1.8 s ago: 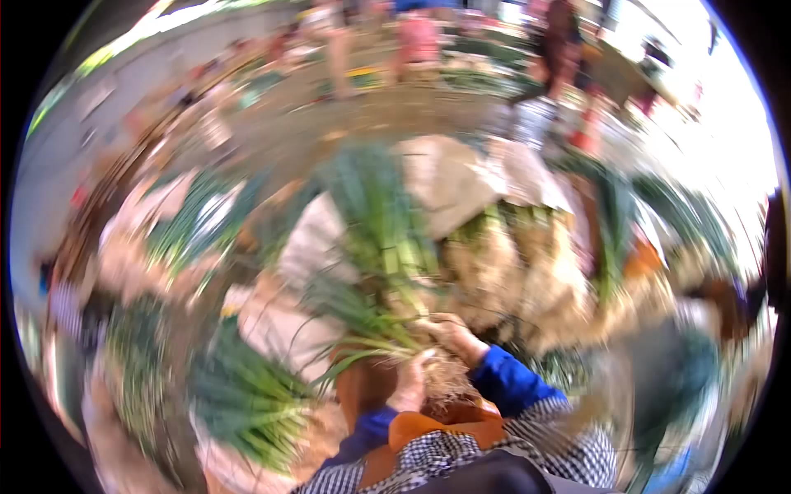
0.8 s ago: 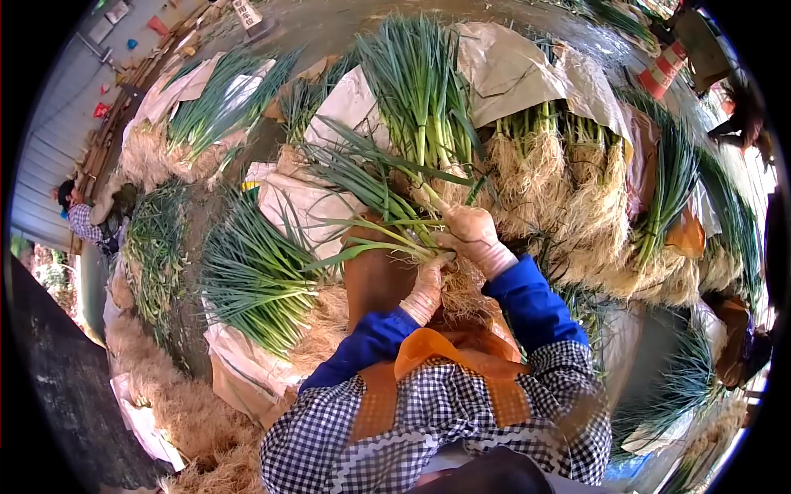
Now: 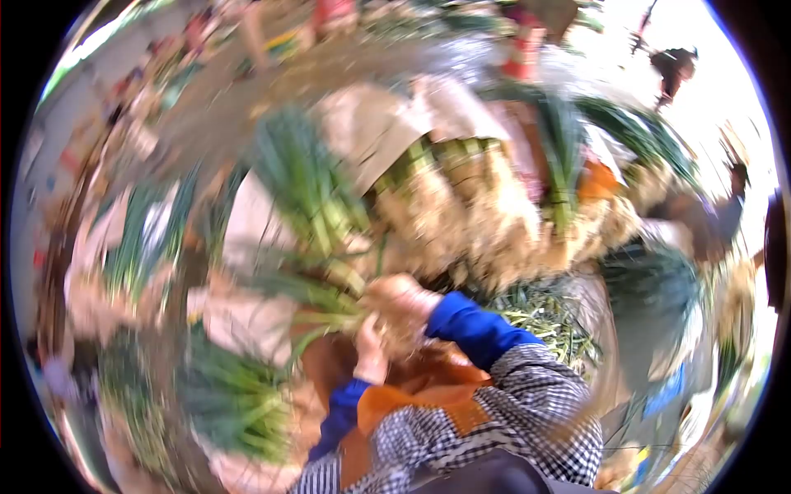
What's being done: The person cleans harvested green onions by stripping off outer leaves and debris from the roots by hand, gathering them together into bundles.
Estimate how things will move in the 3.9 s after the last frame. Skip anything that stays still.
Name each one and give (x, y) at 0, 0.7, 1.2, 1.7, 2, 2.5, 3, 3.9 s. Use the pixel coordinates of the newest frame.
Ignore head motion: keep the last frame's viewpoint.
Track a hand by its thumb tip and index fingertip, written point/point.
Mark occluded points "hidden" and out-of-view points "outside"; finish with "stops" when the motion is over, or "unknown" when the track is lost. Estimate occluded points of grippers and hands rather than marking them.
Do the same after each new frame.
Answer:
bunch of green onions: (331, 303) (316, 303) (344, 314) (303, 306) (325, 304) (333, 312) (335, 310) (320, 294)
left hand: (372, 314)/(382, 312) (360, 325)/(368, 321) (377, 342)/(386, 337) (344, 320)/(345, 314) (378, 315)/(381, 311) (394, 323)/(396, 316) (395, 324)/(399, 319) (356, 315)/(369, 312)
right hand: (369, 306)/(371, 299) (364, 317)/(365, 315) (419, 331)/(421, 327) (340, 253)/(353, 241) (385, 294)/(385, 291) (384, 260)/(383, 272) (378, 247)/(369, 260) (344, 261)/(337, 257)

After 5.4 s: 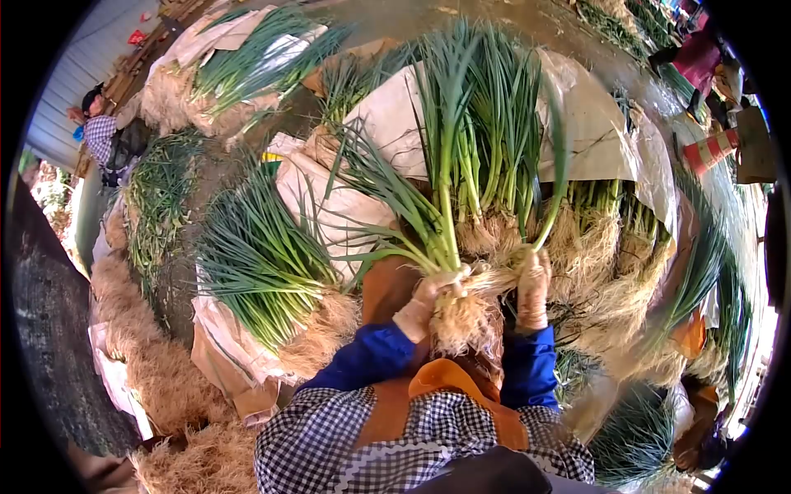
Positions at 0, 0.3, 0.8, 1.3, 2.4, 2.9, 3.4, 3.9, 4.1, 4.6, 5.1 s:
bunch of green onions: (426, 228) (426, 186) (410, 194) (408, 188) (427, 109) (445, 121) (490, 96) (467, 108) (456, 131) (441, 222) (438, 232)
left hand: (454, 278)/(464, 272) (449, 242)/(466, 239) (455, 238)/(469, 246) (448, 226)/(463, 235) (469, 226)/(501, 255) (485, 235)/(517, 258) (551, 210)/(585, 233) (521, 236)/(549, 261) (537, 213)/(544, 229) (496, 264)/(501, 262) (486, 261)/(492, 253)
right hand: (530, 247)/(523, 247) (468, 195)/(476, 193) (465, 203)/(463, 203) (535, 240)/(536, 239) (451, 189)/(442, 216) (498, 211)/(500, 216) (561, 160)/(554, 182) (513, 193)/(499, 186) (537, 177)/(525, 185) (520, 204)/(528, 221) (514, 220)/(525, 234)

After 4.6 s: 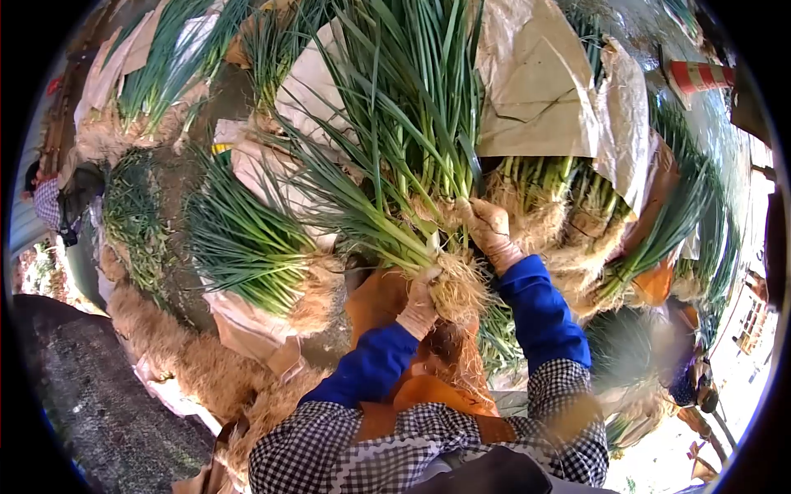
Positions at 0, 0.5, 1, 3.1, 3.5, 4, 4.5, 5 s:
bunch of green onions: (386, 232) (388, 230) (389, 269) (328, 355) (311, 343) (294, 337) (294, 336) (257, 328)
left hand: (438, 268)/(445, 258) (435, 249)/(442, 237) (422, 289)/(436, 274) (319, 393)/(327, 369) (297, 400)/(300, 375) (282, 399)/(281, 374) (259, 373)/(256, 350) (238, 352)/(233, 331)
right hand: (459, 206)/(470, 218) (458, 211)/(470, 222) (479, 286)/(478, 270) (373, 272)/(379, 273) (341, 304)/(334, 292) (326, 237)/(325, 237) (447, 310)/(451, 301) (346, 258)/(357, 256)

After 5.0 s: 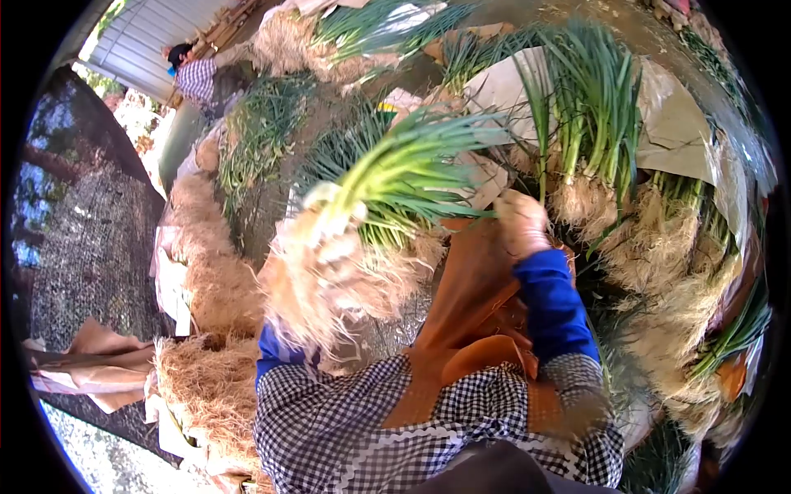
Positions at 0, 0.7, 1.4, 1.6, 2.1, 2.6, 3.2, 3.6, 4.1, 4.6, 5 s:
bunch of green onions: (365, 191) (278, 176) (329, 218) hidden hidden hidden hidden hidden hidden hidden hidden
bunch of green onions: hidden hidden hidden hidden hidden hidden hidden hidden (608, 152) (593, 180) (582, 173)
left hand: (322, 195)/(332, 180) (295, 221)/(299, 217) (351, 213)/(344, 206) (356, 208)/(352, 207) (356, 204)/(349, 200) (356, 204)/(354, 205) (319, 153)/(322, 153) (582, 317)/(602, 314) (594, 226)/(592, 218) (572, 230)/(578, 230) (569, 235)/(567, 236)
right hand: (495, 199)/(504, 207) (579, 258)/(580, 270) (582, 292)/(579, 288) (574, 292)/(576, 289) (576, 288)/(575, 285) (577, 293)/(574, 300) (591, 300)/(589, 308) (620, 195)/(621, 198) (608, 198)/(600, 193) (605, 233)/(596, 238) (617, 268)/(618, 278)

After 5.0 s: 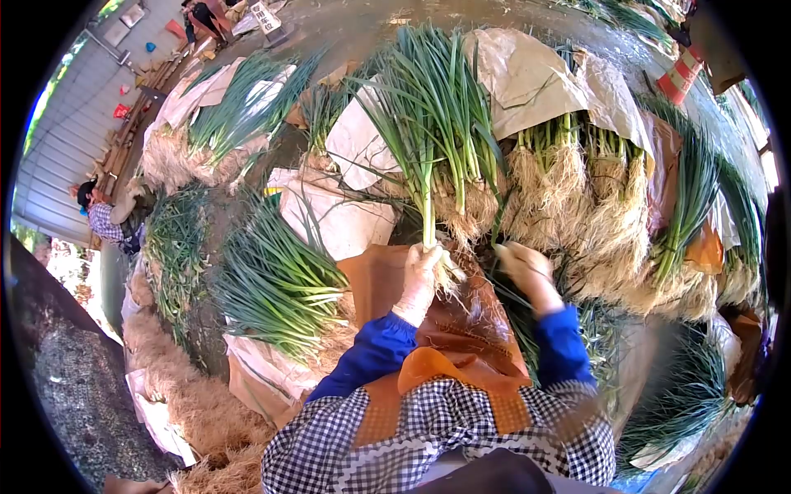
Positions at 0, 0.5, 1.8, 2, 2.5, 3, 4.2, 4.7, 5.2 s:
bunch of green onions: (425, 185) (413, 193) (397, 175) (408, 185) (420, 201) (423, 189) (409, 198) stops
left hand: (436, 247)/(437, 248) (407, 243)/(415, 246) (399, 235)/(409, 229) (418, 237)/(426, 236) (439, 253)/(442, 247) (439, 252)/(438, 243) (425, 249)/(432, 245) (425, 243)/(434, 242) (446, 243)/(454, 235)
right hand: (500, 251)/(508, 258) (485, 266)/(478, 273) (422, 209)/(422, 213) (443, 203)/(465, 210) (446, 235)/(442, 233) (493, 290)/(503, 288) (448, 218)/(441, 216) (453, 170)/(469, 169) (475, 204)/(473, 207)

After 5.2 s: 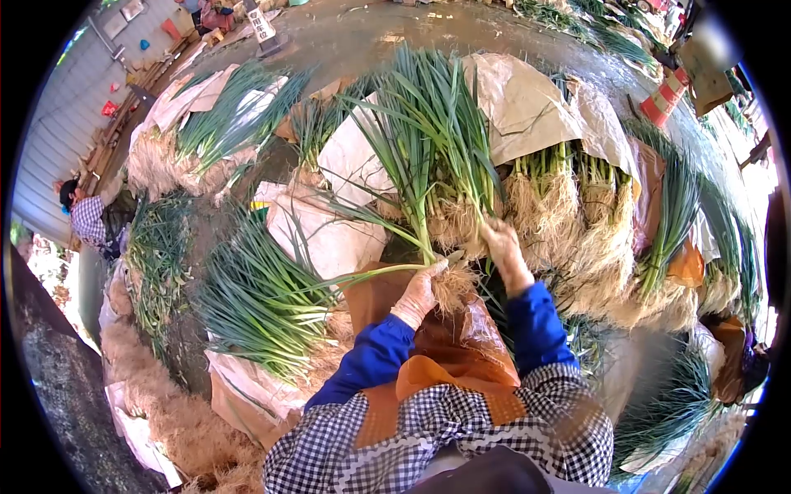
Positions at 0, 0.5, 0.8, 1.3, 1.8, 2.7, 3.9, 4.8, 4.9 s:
bunch of green onions: (417, 222) (419, 233) (430, 231) (413, 227) (427, 244) (429, 232) (420, 240) (392, 266) (342, 265)
left hand: (447, 266)/(454, 258) (441, 273)/(445, 270) (442, 278)/(452, 268) (439, 258)/(445, 255) (468, 283)/(471, 274) (445, 281)/(449, 275) (431, 293)/(437, 284) (390, 314)/(414, 304) (354, 310)/(383, 297)
right hand: (477, 228)/(475, 230) (520, 327)/(529, 324) (452, 224)/(449, 221) (460, 184)/(475, 183) (462, 256)/(474, 261) (499, 280)/(499, 284) (491, 288)/(493, 287) (458, 170)/(446, 170) (489, 181)/(481, 184)

